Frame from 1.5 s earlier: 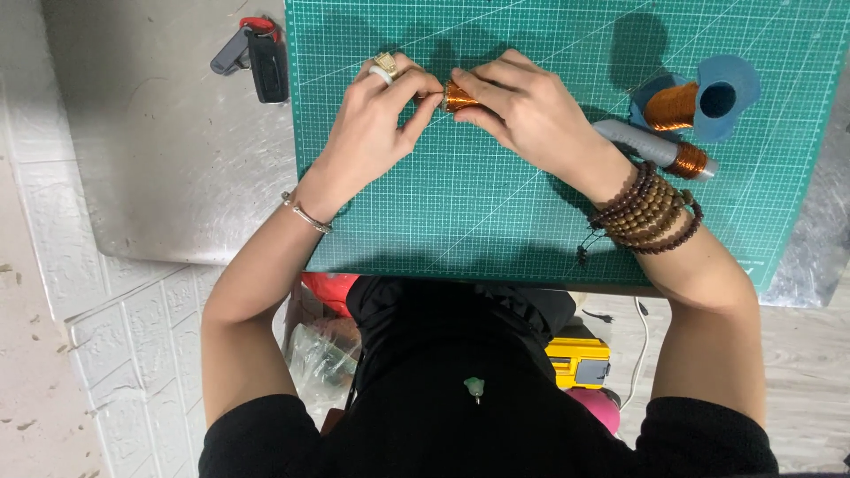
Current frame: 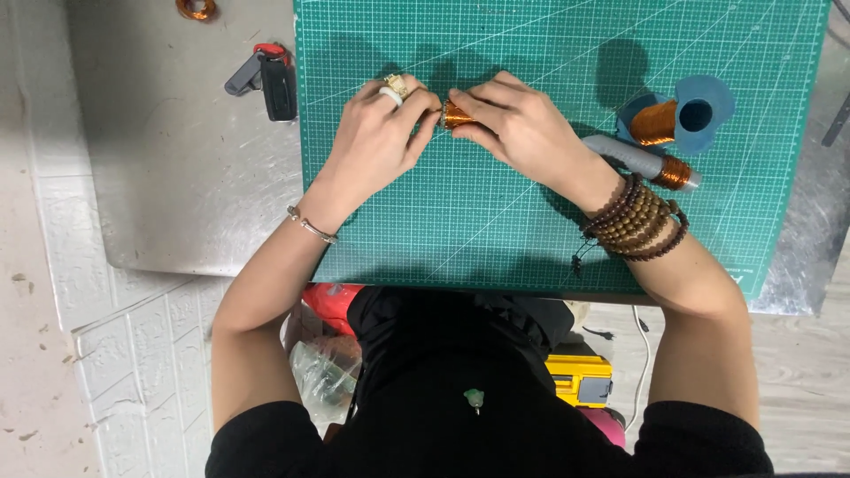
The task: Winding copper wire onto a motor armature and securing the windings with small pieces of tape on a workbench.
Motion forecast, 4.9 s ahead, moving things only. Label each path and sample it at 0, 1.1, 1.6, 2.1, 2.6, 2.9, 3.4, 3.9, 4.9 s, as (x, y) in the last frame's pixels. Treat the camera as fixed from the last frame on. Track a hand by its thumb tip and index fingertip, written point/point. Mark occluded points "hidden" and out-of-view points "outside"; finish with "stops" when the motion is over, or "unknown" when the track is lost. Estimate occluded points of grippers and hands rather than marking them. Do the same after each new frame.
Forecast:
left hand: (436, 108)/(432, 107) (437, 110)/(433, 107) (434, 107)/(434, 108) (438, 116)/(437, 107) (458, 130)/(459, 96) (457, 131)/(459, 98) (455, 129)/(458, 97) (455, 128)/(457, 99) (457, 133)/(451, 111)
right hand: (453, 133)/(450, 92) (454, 134)/(451, 93) (454, 132)/(451, 92) (456, 137)/(453, 96) (500, 112)/(503, 105) (492, 117)/(498, 113) (520, 115)/(517, 111) (527, 123)/(531, 119) (489, 143)/(497, 107)

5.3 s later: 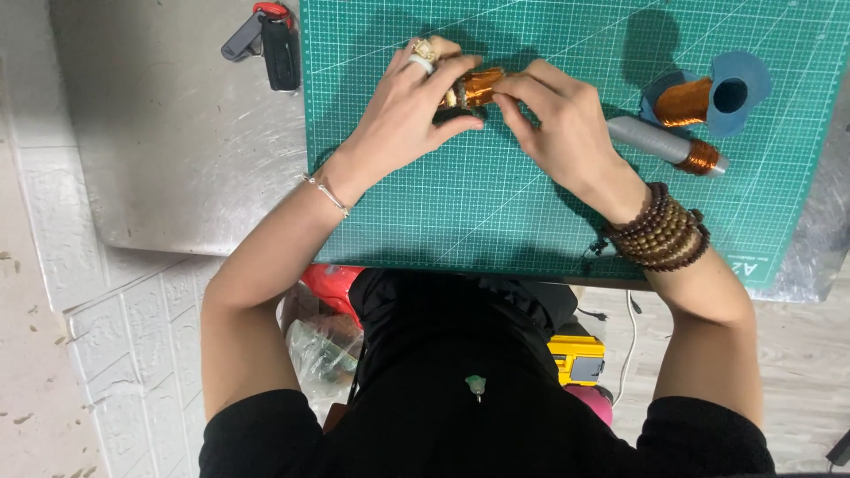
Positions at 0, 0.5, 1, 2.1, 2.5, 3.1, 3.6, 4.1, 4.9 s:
copper-wound motor armature: (483, 86) (487, 68) (498, 87) (676, 134) (820, 210) (743, 214) (724, 195) (718, 184) (721, 171)
left hand: (484, 129)/(476, 61) (478, 100)/(471, 43) (482, 120)/(479, 83) (619, 177)/(635, 126) (699, 272)/(764, 174) (650, 251)/(723, 229) (665, 247)/(699, 194) (662, 227)/(690, 191) (663, 208)/(689, 183)
right hand: (495, 97)/(494, 86) (493, 115)/(484, 102) (530, 93)/(523, 63) (827, 117)/(750, 85) outside outside/(789, 158) (817, 208)/(793, 146) (794, 200)/(771, 137) (678, 189)/(672, 108)

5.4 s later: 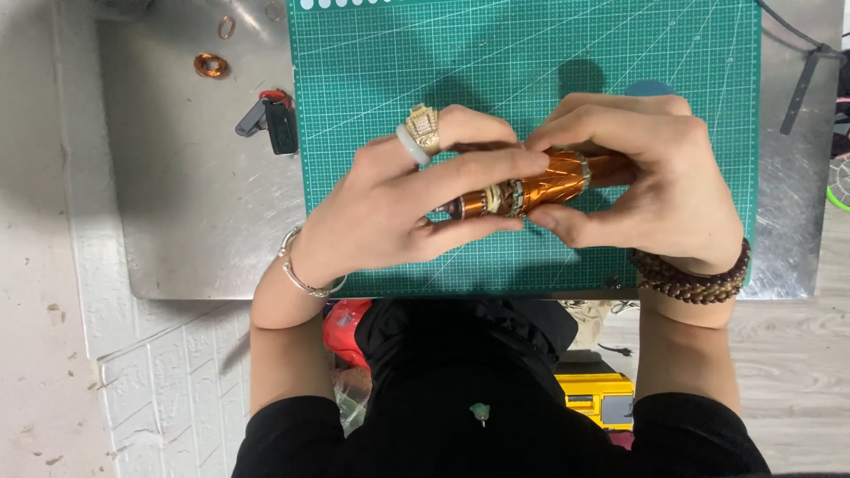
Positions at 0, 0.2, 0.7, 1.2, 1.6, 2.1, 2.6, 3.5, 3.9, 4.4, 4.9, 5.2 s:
copper-wound motor armature: (551, 181) (534, 179) (525, 161) (526, 149) (525, 166) (519, 177) (529, 182) (520, 169) (515, 151) (506, 142) (506, 122) (472, 69)
left hand: (520, 221)/(536, 161) (517, 232)/(526, 149) (511, 212)/(512, 129) (519, 200)/(509, 117) (505, 209)/(518, 138) (495, 205)/(510, 158) (497, 214)/(515, 166) (492, 199)/(510, 158) (487, 170)/(516, 157) (500, 166)/(507, 111) (488, 143)/(493, 93) (452, 99)/(447, 54)
right hand: (521, 209)/(531, 160) (523, 199)/(511, 171) (515, 198)/(526, 198) (521, 170)/(556, 185) (514, 196)/(541, 201) (511, 194)/(519, 207) (517, 193)/(516, 206) (502, 196)/(507, 194) (496, 188)/(523, 186) (491, 175)/(501, 164) (506, 163)/(505, 83) (520, 107)/outside

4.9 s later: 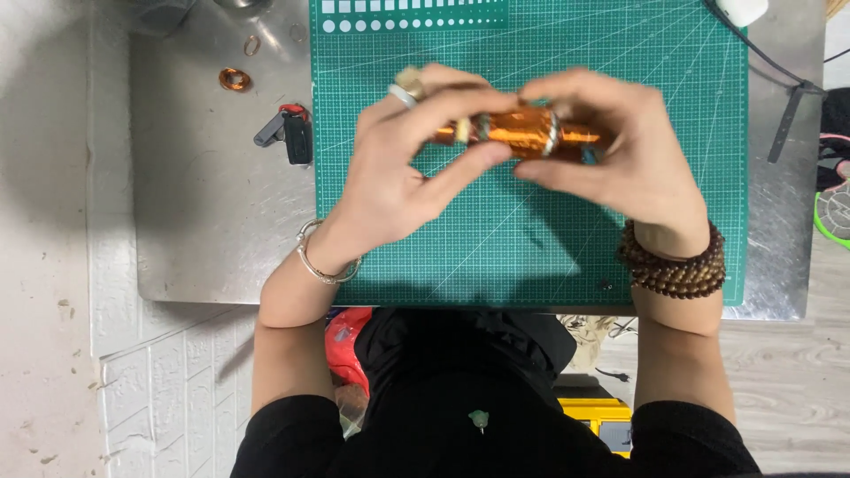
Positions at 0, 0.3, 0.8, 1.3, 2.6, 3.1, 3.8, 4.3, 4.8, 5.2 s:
copper-wound motor armature: (519, 131) (493, 79) (510, 75) (543, 123) (545, 133) (547, 136) (544, 161) (539, 161) (535, 160) (536, 151)
left hand: (503, 149)/(510, 103) (474, 105)/(471, 65) (491, 115)/(496, 62) (536, 146)/(540, 103) (533, 159)/(536, 111) (538, 170)/(538, 113) (545, 185)/(545, 134) (538, 185)/(537, 134) (535, 183)/(536, 133) (529, 174)/(524, 124)
right hand: (516, 171)/(519, 97) (532, 118)/(549, 15) (534, 153)/(534, 139) (551, 123)/(554, 111) (542, 141)/(562, 114) (562, 165)/(552, 156) (546, 135)/(549, 131) (549, 134)/(559, 131) (553, 113)/(557, 120) (540, 176)/(535, 120)

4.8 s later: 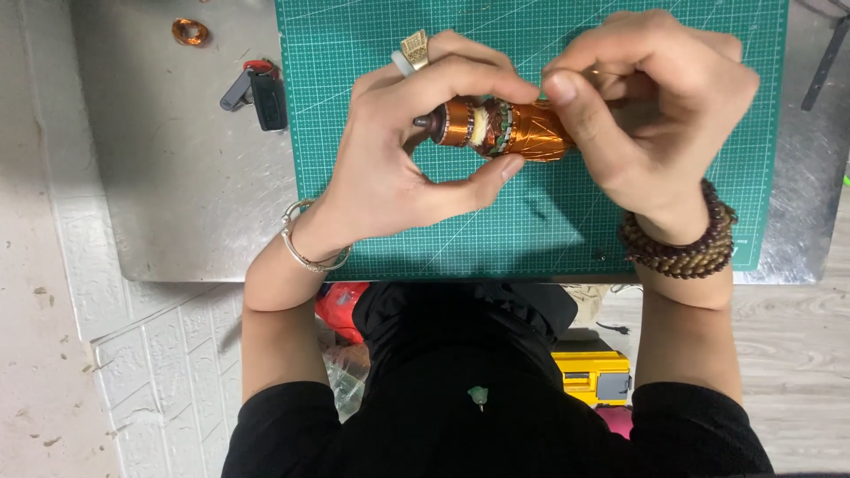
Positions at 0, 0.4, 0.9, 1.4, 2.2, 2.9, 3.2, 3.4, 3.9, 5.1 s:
copper-wound motor armature: (529, 130) (530, 119) (539, 133) (538, 137) (495, 117) (476, 108) (488, 139) (494, 148) (503, 111) (502, 119)
left hand: (529, 157)/(529, 96) (522, 147)/(514, 86) (521, 174)/(527, 99) (521, 179)/(522, 112) (478, 152)/(469, 92) (461, 140)/(467, 73) (483, 169)/(492, 110) (491, 173)/(507, 129) (505, 139)/(487, 37) (501, 150)/(507, 37)
right hand: (552, 67)/(557, 76) (535, 149)/(530, 77) (521, 158)/(536, 89) (518, 164)/(537, 103) (591, 122)/(589, 101) (485, 138)/(485, 89) (507, 136)/(485, 140) (502, 144)/(503, 152) (531, 103)/(483, 77) (528, 88)/(481, 85)

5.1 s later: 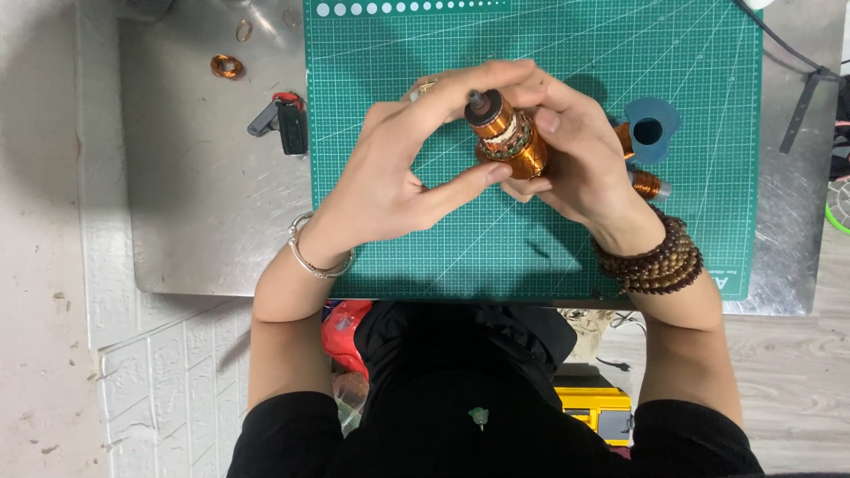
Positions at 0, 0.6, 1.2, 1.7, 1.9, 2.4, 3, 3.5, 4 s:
left hand: (512, 168)/(519, 73) (519, 162)/(521, 58) (527, 150)/(484, 35) (542, 166)/(509, 67) (538, 169)/(513, 73) (524, 169)/(515, 81) (525, 170)/(509, 79) (525, 168)/(514, 76) (519, 173)/(523, 84)
right hand: (535, 116)/(494, 114) (541, 140)/(480, 129) (539, 118)/(475, 148) (556, 126)/(488, 158) (556, 133)/(488, 164) (553, 140)/(504, 178) (546, 150)/(498, 155) (550, 144)/(498, 161) (553, 165)/(497, 156)

